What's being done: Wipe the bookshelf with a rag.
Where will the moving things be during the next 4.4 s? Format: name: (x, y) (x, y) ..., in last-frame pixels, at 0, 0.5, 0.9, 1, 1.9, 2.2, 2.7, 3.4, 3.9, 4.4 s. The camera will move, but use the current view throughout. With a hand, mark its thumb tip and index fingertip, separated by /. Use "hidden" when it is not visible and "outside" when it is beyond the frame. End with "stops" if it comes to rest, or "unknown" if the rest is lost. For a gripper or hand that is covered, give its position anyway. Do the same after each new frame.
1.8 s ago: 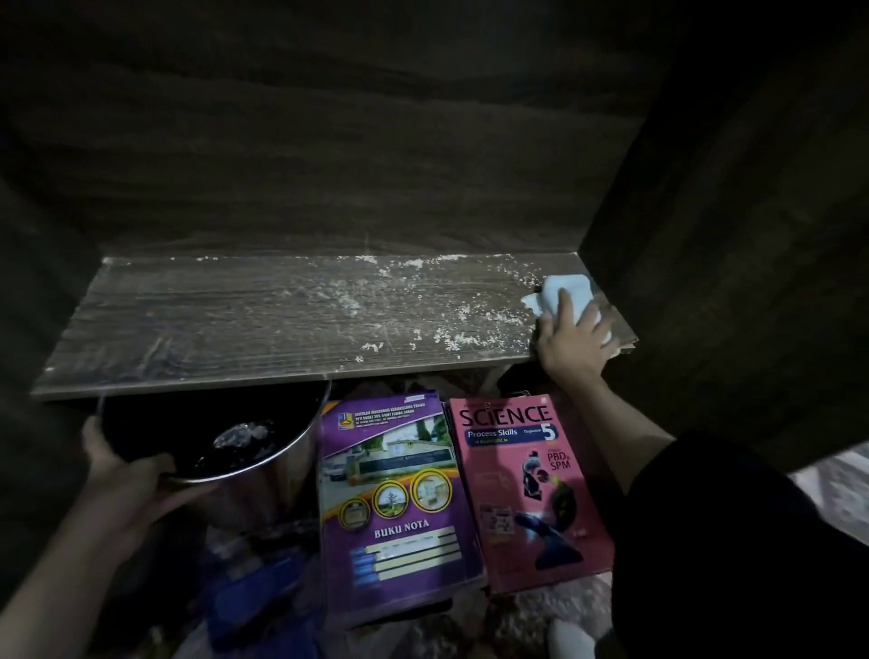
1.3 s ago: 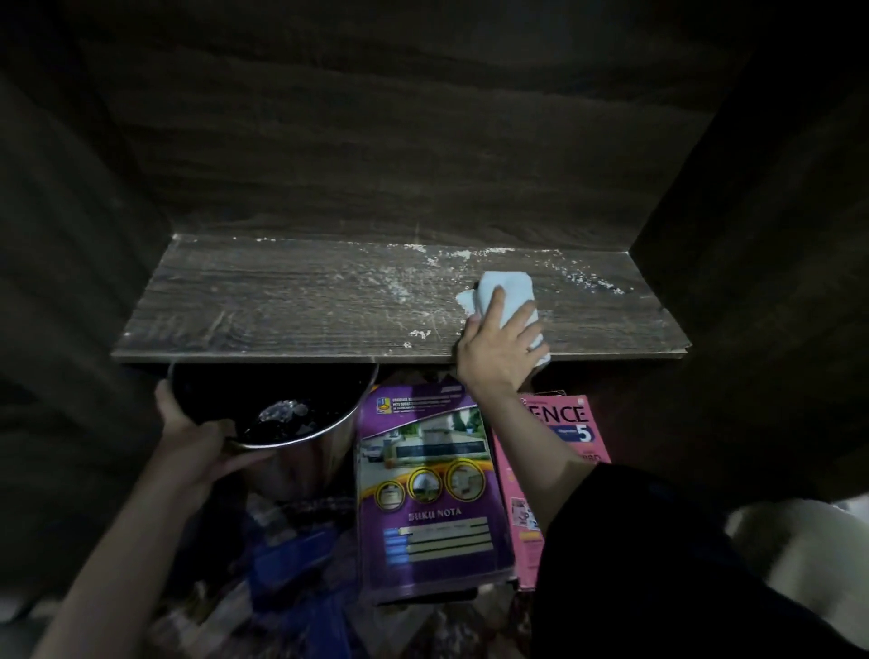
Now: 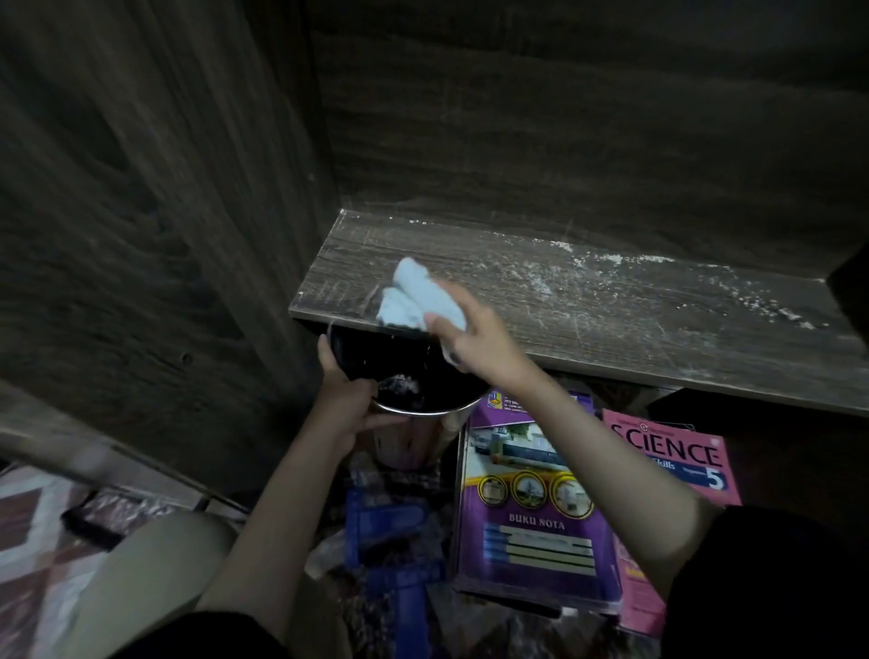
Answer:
light blue rag: (418, 302) (756, 237) (784, 280) (750, 270) (531, 252) (476, 279) (441, 279) (507, 240) (411, 312) (467, 270)
left hand: (376, 388)/(329, 332) (374, 390)/(342, 328) (375, 389)/(347, 329) (376, 389)/(348, 330) (377, 387)/(343, 327) (381, 389)/(344, 325) (381, 389)/(341, 325) (380, 386)/(344, 324) (387, 383)/(336, 322) (380, 385)/(335, 324)
right hand: (426, 313)/(422, 278) (748, 253)/(780, 235) (755, 297)/(788, 283) (727, 280)/(757, 270) (530, 273)/(534, 243) (481, 306)/(475, 270) (466, 296)/(455, 265) (491, 254)/(501, 226) (421, 330)/(401, 307) (461, 293)/(464, 257)

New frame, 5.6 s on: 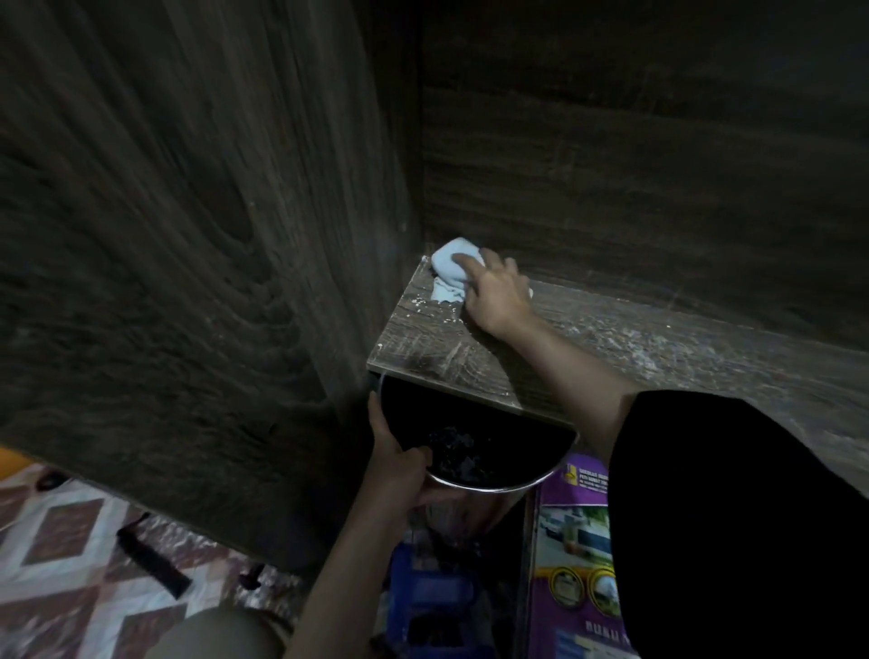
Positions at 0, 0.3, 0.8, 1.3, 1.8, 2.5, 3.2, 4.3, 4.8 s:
light blue rag: (456, 268) (422, 284) (409, 308) (496, 301) (462, 315) (451, 272) (437, 268) (412, 385) (482, 363)
left hand: (430, 458)/(383, 385) (428, 453)/(382, 378) (426, 448)/(370, 384) (421, 455)/(360, 389) (423, 458)/(363, 389) (426, 447)/(374, 381) (419, 452)/(374, 379) (431, 444)/(374, 382) (443, 454)/(386, 390)
right hand: (471, 282)/(459, 247) (435, 299)/(414, 270) (429, 318)/(405, 293) (513, 300)/(493, 272) (485, 324)/(469, 294) (480, 271)/(447, 249) (463, 271)/(432, 241) (444, 402)/(401, 383) (484, 417)/(477, 373)

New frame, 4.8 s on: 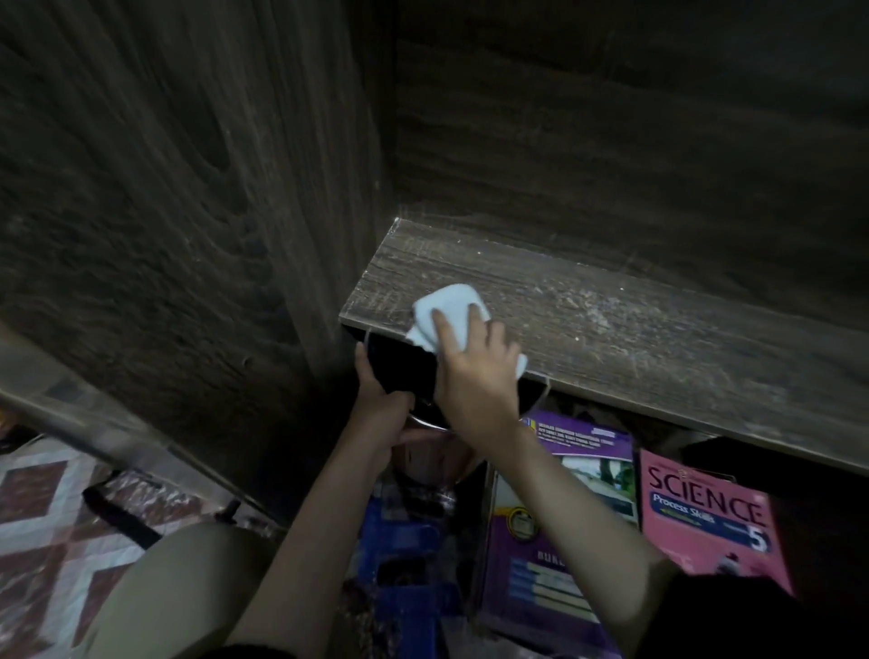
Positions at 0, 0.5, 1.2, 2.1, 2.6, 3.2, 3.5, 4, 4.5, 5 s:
light blue rag: (449, 317) (754, 355) (504, 322) (550, 309) (588, 280) (683, 297) (534, 259) (565, 266) (408, 229) (386, 258)
left hand: (411, 400)/(358, 342) (410, 403)/(373, 343) (409, 400)/(373, 341) (415, 403)/(386, 339) (410, 402)/(385, 338) (411, 400)/(393, 336) (412, 398)/(390, 334) (409, 401)/(376, 332) (406, 398)/(368, 327) (396, 392)/(345, 329)
right hand: (451, 366)/(445, 327) (738, 377)/(762, 347) (525, 342)/(509, 304) (530, 336)/(542, 297) (599, 306)/(597, 270) (650, 290)/(670, 283) (535, 271)/(531, 243) (520, 274)/(555, 246) (425, 235)/(405, 208) (415, 273)/(377, 234)

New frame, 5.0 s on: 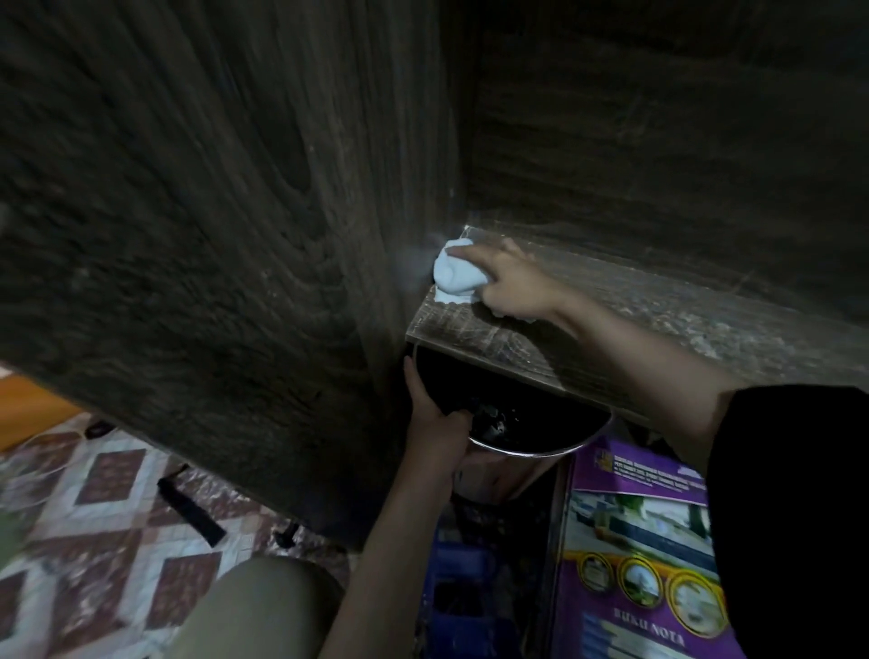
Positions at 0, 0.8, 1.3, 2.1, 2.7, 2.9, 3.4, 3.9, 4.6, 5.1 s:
light blue rag: (458, 272) (441, 316) (459, 289) (548, 294) (663, 345) (501, 341) (750, 365) (752, 342) (739, 325) (533, 345)
shiny metal bin with dark interior: (505, 427) (503, 423) (503, 425) (503, 427) (503, 426) (503, 435) (520, 432) stops
left hand: (464, 420)/(411, 348) (465, 418)/(418, 347) (460, 420)/(417, 352) (460, 418)/(414, 354) (465, 423)/(424, 360) (475, 418)/(430, 359) (485, 426)/(451, 361) (484, 425)/(458, 358) (490, 424)/(467, 363) (487, 424)/(455, 355)
right hand: (488, 289)/(448, 245) (475, 328)/(419, 317) (472, 294)/(443, 260) (560, 337)/(537, 290) (630, 378)/(655, 325) (502, 386)/(483, 348) (700, 388)/(739, 343) (779, 387)/(763, 338) (696, 345)/(724, 302) (565, 386)/(535, 342)

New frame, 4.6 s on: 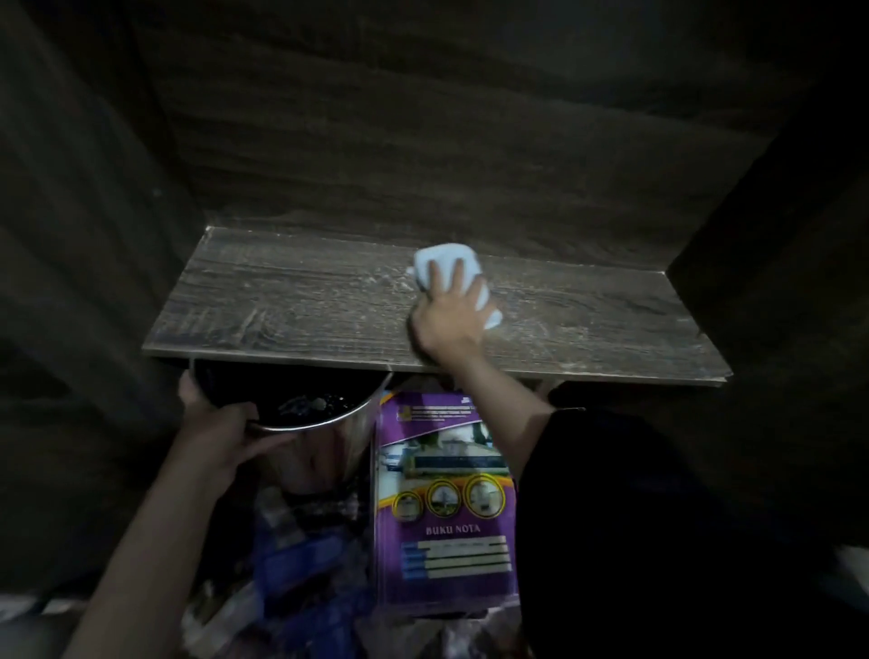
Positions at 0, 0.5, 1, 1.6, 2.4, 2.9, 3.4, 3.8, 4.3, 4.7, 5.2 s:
light blue rag: (448, 273) (274, 325) (594, 264) (322, 245) (218, 227) (219, 261) (201, 310) (185, 281) (236, 320) (197, 347) (201, 345)
shiny metal bin with dark interior: (296, 413) (293, 416) (298, 412) (287, 411) (272, 410) (277, 407) (275, 406) (272, 409) (276, 411) (272, 419) (277, 420)
left hand: (257, 411)/(225, 361) (256, 412)/(211, 357) (260, 410)/(225, 355) (251, 412)/(210, 354) (222, 418)/(160, 363) (229, 416)/(165, 360) (225, 415)/(157, 360) (224, 415)/(163, 361) (228, 410)/(156, 364) (235, 395)/(160, 364) (246, 385)/(167, 368)
right hand: (423, 295)/(437, 258) (310, 354)/(279, 323) (568, 270)/(594, 262) (284, 270)/(304, 233) (241, 223)/(205, 204) (240, 257)/(186, 242) (243, 302)/(170, 294) (198, 297)/(172, 259) (242, 293)/(183, 305) (241, 364)/(183, 336) (226, 374)/(198, 338)

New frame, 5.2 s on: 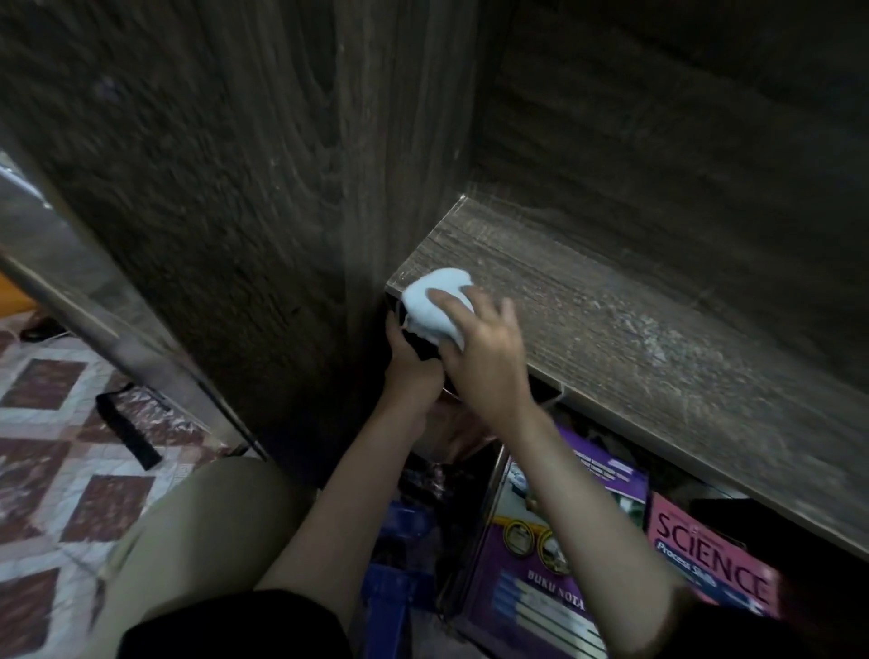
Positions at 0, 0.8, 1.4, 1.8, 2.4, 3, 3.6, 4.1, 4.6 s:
light blue rag: (436, 303) (444, 268) (701, 356) (516, 315) (503, 355) (550, 453) (515, 459) hidden hidden
shiny metal bin with dark interior: (459, 397) (466, 384) (474, 391) (462, 390) (455, 400) (449, 402) (468, 416) (468, 416) hidden
left hand: (453, 354)/(394, 308) (434, 370)/(385, 306) (451, 373)/(409, 313) (446, 380)/(406, 314) (426, 397)/(390, 331) (425, 432)/(390, 375) (431, 438)/(413, 415) unknown
right hand: (447, 338)/(434, 295) (466, 285)/(435, 249) (678, 385)/(710, 349) (489, 364)/(497, 315) (521, 382)/(510, 325) (550, 469)/(559, 420) (521, 466)/(522, 447) unknown

